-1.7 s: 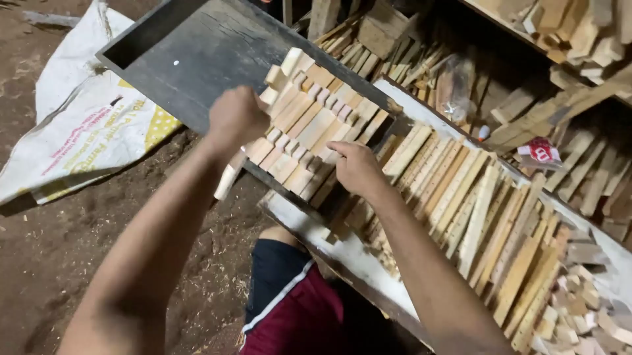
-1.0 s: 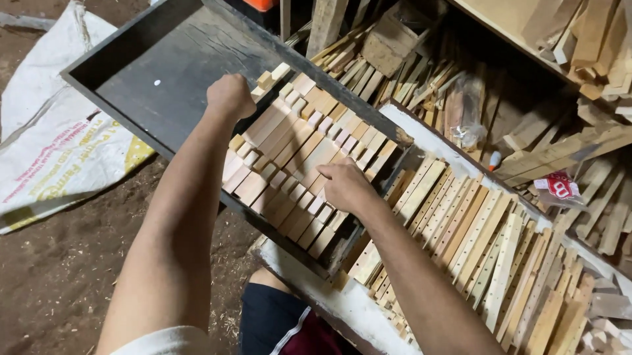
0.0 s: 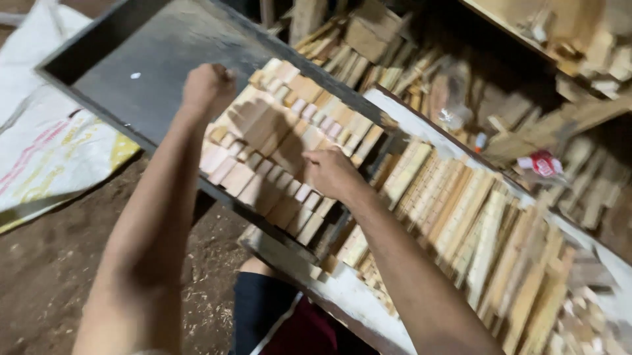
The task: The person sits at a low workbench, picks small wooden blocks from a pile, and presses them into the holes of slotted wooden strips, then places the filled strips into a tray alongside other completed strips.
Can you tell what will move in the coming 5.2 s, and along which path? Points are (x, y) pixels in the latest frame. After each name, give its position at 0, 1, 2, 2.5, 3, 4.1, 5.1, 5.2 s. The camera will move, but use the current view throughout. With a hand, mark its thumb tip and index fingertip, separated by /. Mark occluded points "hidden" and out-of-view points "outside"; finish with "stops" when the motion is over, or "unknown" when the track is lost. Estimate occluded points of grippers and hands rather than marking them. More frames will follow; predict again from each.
pale yellow drilled wooden strip: (389, 197) (389, 197) (448, 224) (489, 265) (469, 278) stops
cream drilled wooden strip: (486, 248) (494, 256) (504, 266) (482, 278) stops
left hand: (229, 73)/(222, 87) (437, 278)/(429, 270) (432, 279)/(419, 268) outside/(477, 336) outside outside outside outside
right hand: (318, 166)/(301, 156) (493, 332)/(492, 324) (492, 342)/(478, 318) outside outside outside outside outside

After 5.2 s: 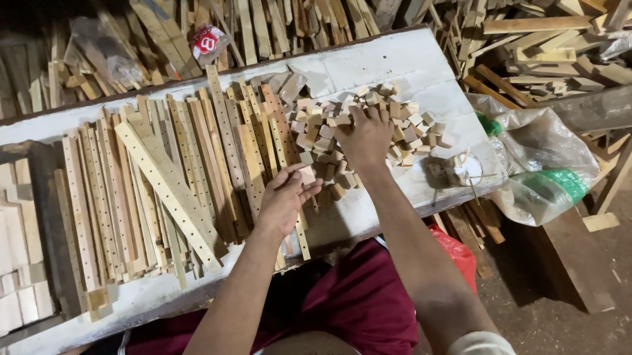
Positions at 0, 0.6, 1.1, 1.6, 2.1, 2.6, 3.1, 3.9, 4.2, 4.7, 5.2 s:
small pinkish wooden block: (307, 176) (333, 212) (337, 214) (364, 209) (393, 204) (394, 200) (398, 199) (397, 202) (398, 204) (346, 231) hidden
thin glue stick: (470, 182) (470, 182) (470, 182) (470, 182) (476, 185) (483, 180) (419, 210) (419, 220) (410, 225) (404, 218) (400, 217)
left hand: (296, 177)/(303, 168) (325, 208)/(329, 202) (329, 211)/(332, 203) (361, 211)/(364, 198) (390, 207)/(392, 194) (389, 202)/(389, 191) (391, 200)/(398, 188) (388, 201)/(399, 188) (390, 202)/(399, 188) (354, 239)/(351, 227) (341, 243)/(335, 229)
right hand: (333, 131)/(348, 112) (363, 221)/(360, 205) (387, 217)/(390, 214) (471, 191)/(490, 186) (472, 188)/(472, 185) (488, 189)/(474, 193) (431, 224)/(428, 223) (424, 229)/(425, 222) (421, 234)/(421, 226) (416, 229)/(414, 229) (411, 229)/(411, 229)

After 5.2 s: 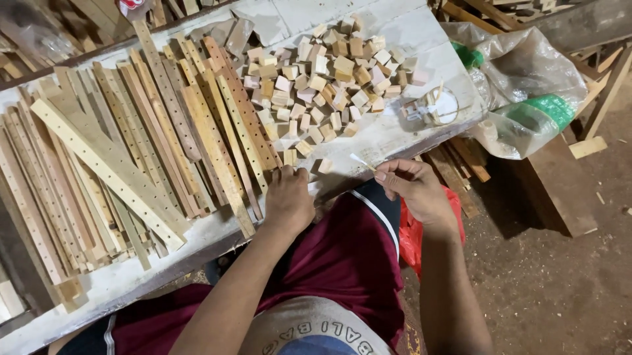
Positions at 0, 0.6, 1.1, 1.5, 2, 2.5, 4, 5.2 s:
small pale wooden block: (323, 166) (326, 160) (323, 172) (322, 175) (322, 173) (330, 162) (215, 154) (254, 189)
thin glue stick: (365, 164) (380, 157) (348, 176) (349, 177) (347, 182) hidden (427, 137) (427, 137)
pale yellow drilled wooden strip: (107, 175) (107, 175) (107, 175) (107, 175) (107, 175) hidden (91, 183) (157, 245)
left hand: (310, 200)/(302, 186) (332, 170)/(333, 160) (312, 166)/(326, 161) (310, 170)/(327, 164) (310, 166)/(327, 161) (322, 160)/(328, 152) (130, 166)/(92, 184) (189, 226)/(184, 212)
right hand: (378, 175)/(378, 175) (392, 168)/(388, 170) (359, 183)/(358, 180) (361, 188)/(362, 183) (359, 193)/(358, 187) (413, 145)/(412, 144) (222, 159)/(219, 146) (263, 196)/(265, 206)

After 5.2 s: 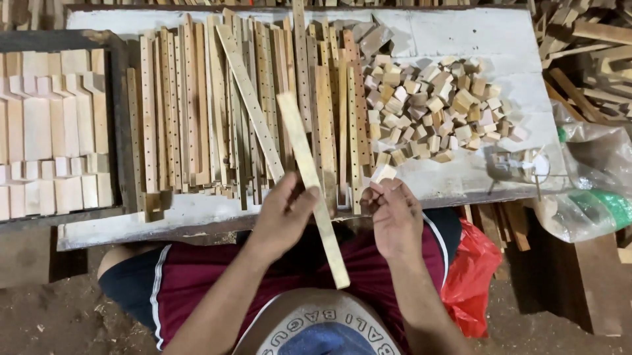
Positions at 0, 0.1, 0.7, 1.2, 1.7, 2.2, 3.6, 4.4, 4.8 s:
small pale wooden block: (383, 175) (381, 170) (314, 149) (334, 139) (359, 142) (374, 166) (339, 205) (335, 211) (335, 206)
pale yellow drilled wooden strip: (313, 189) (312, 177) (233, 135) (220, 136) stops
cream drilled wooden strip: (250, 102) (250, 102) (250, 102) (259, 107) (299, 127) (334, 203) (340, 223) stops
left hand: (326, 184)/(302, 172) (314, 181)/(312, 173) (237, 124)/(225, 123) (271, 121)/(260, 138) (325, 161)/(327, 156) (319, 187)/(318, 162) (342, 221)/(336, 207) (345, 219)/(341, 207) (346, 216)/(339, 191)
right hand: (387, 183)/(386, 193) (383, 179)/(385, 189) (314, 157)/(316, 162) (336, 145)/(335, 154) (357, 150)/(361, 154) (378, 172)/(374, 180) (349, 217)/(358, 221) (338, 219)/(344, 226) (338, 214)/(345, 219)

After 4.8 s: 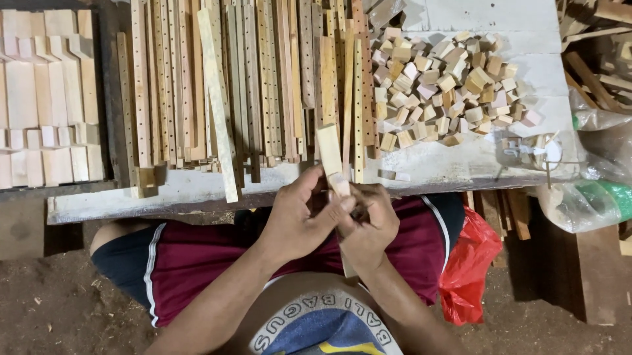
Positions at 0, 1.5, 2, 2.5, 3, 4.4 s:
small pinkish wooden block: (388, 175) (388, 175) (388, 175) (388, 175) (388, 175) (406, 172)
small pale wooden block: (339, 184) (328, 181) (327, 183) (305, 153) hidden (373, 236)
cream drilled wooden strip: (339, 201) (331, 200) (330, 202) (317, 180) (290, 205) (348, 183)
left hand: (350, 195)/(344, 168) (338, 195)/(341, 176) (339, 194)/(340, 175) (318, 161)/(313, 150) (309, 220)/(297, 186) (340, 158)/(339, 150)
right hand: (342, 194)/(348, 199) (327, 192)/(334, 190) (329, 193)/(333, 196) (323, 195)/(349, 165) (331, 221)/(329, 222) (410, 180)/(418, 173)

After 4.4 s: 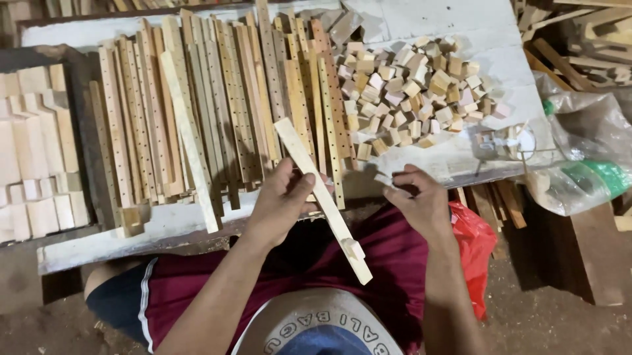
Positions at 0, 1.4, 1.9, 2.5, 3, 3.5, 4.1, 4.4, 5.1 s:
small pinkish wooden block: (384, 179) (326, 193) (318, 195) (319, 201) (326, 199) (316, 199) (314, 200) (315, 199) (313, 205)
small pale wooden block: (353, 249) (344, 277) (339, 278) (338, 281) (344, 274) (339, 280) hidden hidden hidden
cream drilled wooden strip: (323, 200) (327, 219) (322, 222) (321, 223) (326, 221) (320, 222) (323, 223) (324, 223) (318, 225)
left hand: (310, 178)/(311, 169) (319, 209)/(319, 179) (321, 206)/(317, 202) (319, 212)/(316, 209) (325, 219)/(304, 185) (322, 206)/(320, 194) (319, 213)/(316, 197) stops
right hand: (387, 188)/(395, 179) (326, 209)/(342, 196) (322, 216)/(334, 200) (319, 211)/(326, 218) (326, 212)/(337, 205) (317, 208)/(322, 207) (315, 209)/(323, 214) (316, 209)/(323, 212) (314, 213)/(318, 210)

